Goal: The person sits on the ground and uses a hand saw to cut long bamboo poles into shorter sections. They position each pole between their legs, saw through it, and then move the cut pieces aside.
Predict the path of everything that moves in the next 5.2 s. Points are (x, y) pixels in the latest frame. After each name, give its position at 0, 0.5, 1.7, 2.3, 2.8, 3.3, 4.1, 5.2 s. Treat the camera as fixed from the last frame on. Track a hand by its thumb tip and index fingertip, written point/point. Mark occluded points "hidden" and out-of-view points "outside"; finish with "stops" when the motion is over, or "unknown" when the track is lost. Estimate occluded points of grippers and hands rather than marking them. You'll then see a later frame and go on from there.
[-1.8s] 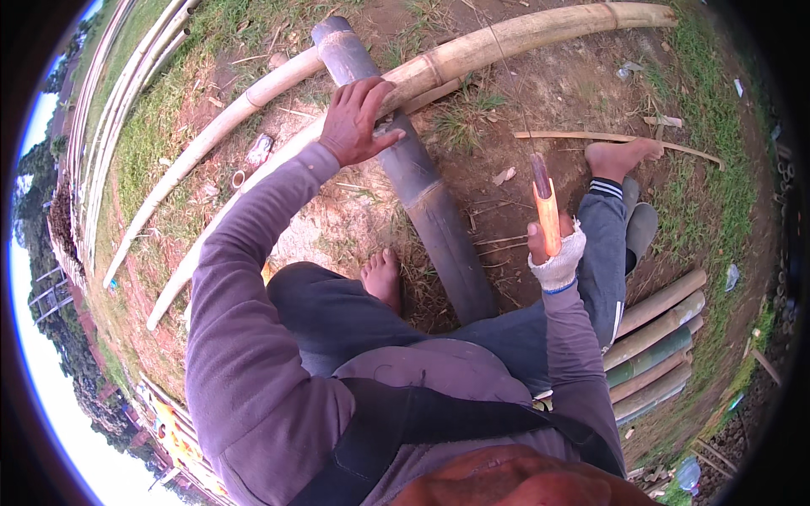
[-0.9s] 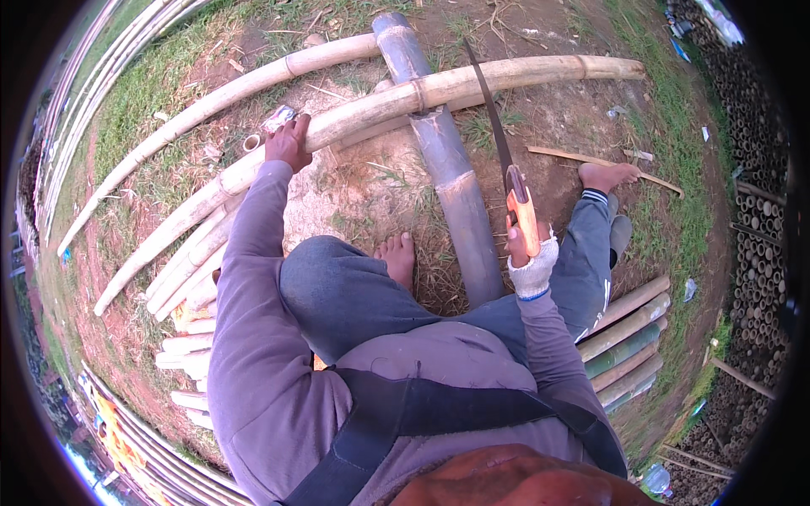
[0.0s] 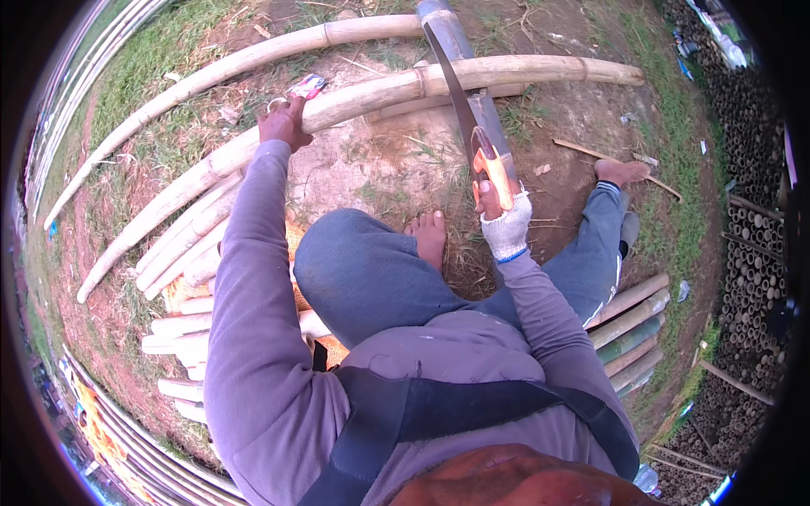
hand saw with orange handle: (472, 129) (471, 131) (457, 86) (451, 83) (468, 95) (475, 120) (473, 107) (476, 117)
right hand: (483, 184)/(486, 184) (494, 181)/(494, 170) (484, 116)/(483, 107) (478, 108)/(483, 96) (491, 140)/(499, 121) (497, 171)/(503, 151) (498, 159)/(504, 140) (493, 167)/(500, 146)

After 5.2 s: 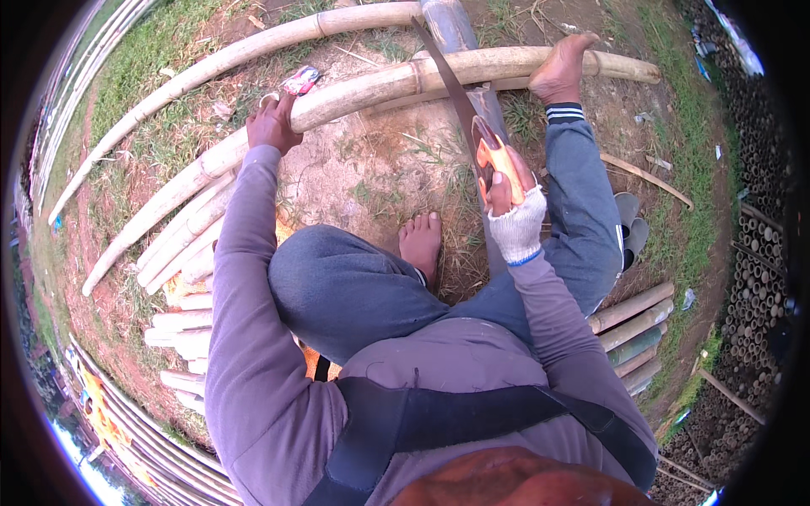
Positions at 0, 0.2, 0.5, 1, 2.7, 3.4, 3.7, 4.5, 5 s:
hand saw with orange handle: (468, 116) (471, 157) (458, 96) (449, 77) (476, 171) (470, 134) (452, 88) (471, 150) (474, 160)
long thick pale bamboo pole: (359, 92) (343, 100) (359, 93) (360, 90) (343, 102) (360, 94) (361, 90) (349, 97) (345, 97)
right hand: (487, 172)/(495, 148) (504, 214)/(513, 188) (481, 153)/(490, 131) (477, 129)/(485, 110) (502, 215)/(503, 189) (497, 185)/(503, 159) (476, 134)/(483, 116) (499, 201)/(502, 178) (502, 214)/(507, 188)

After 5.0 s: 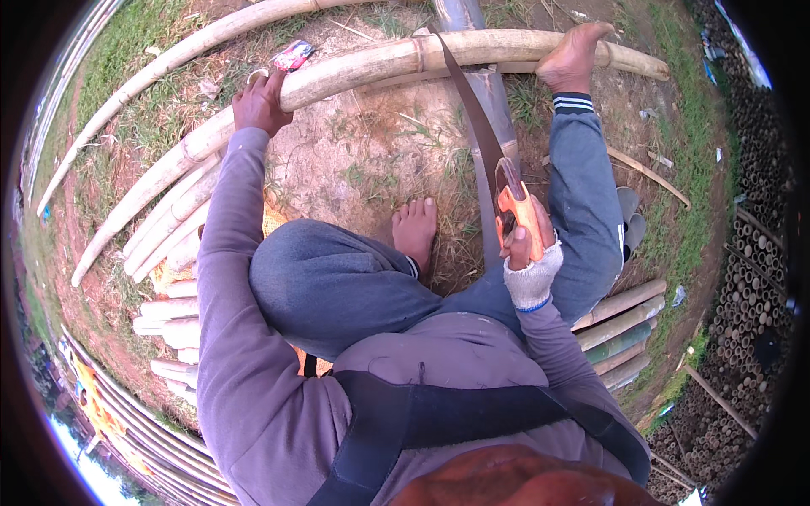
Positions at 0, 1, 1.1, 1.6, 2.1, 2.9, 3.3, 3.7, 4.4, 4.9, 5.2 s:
hand saw with orange handle: (491, 152) (486, 156) (499, 152) (490, 156) (490, 165) (459, 59) (470, 102) (498, 166) (464, 63) (471, 70) (497, 169)
long thick pale bamboo pole: (357, 68) (352, 71) (377, 66) (355, 70) (355, 72) (364, 67) (364, 66) (360, 66) (364, 64) (369, 62) (357, 68)
right hand: (515, 214)/(522, 186) (507, 216)/(512, 188) (509, 200)/(515, 174) (511, 214)/(520, 187) (509, 220)/(516, 193) (479, 98)/(490, 82) (498, 167)/(512, 145) (514, 217)/(523, 189) (487, 108)/(493, 96) (497, 120)/(506, 108) (516, 223)/(525, 193)

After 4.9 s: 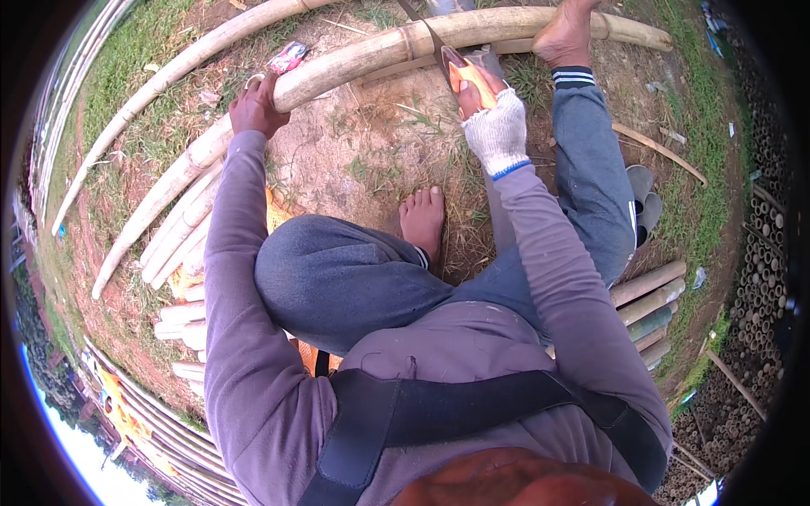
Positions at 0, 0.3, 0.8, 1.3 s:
hand saw with orange handle: (442, 52) (483, 148) (485, 148) (476, 140)
long thick pale bamboo pole: (348, 62) (337, 69) stops
left hand: (286, 111)/(281, 73) (277, 120)/(268, 83) stops
right hand: (476, 98)/(485, 84) (510, 200)/(516, 168) (507, 193)/(513, 162) (496, 196)/(507, 165)

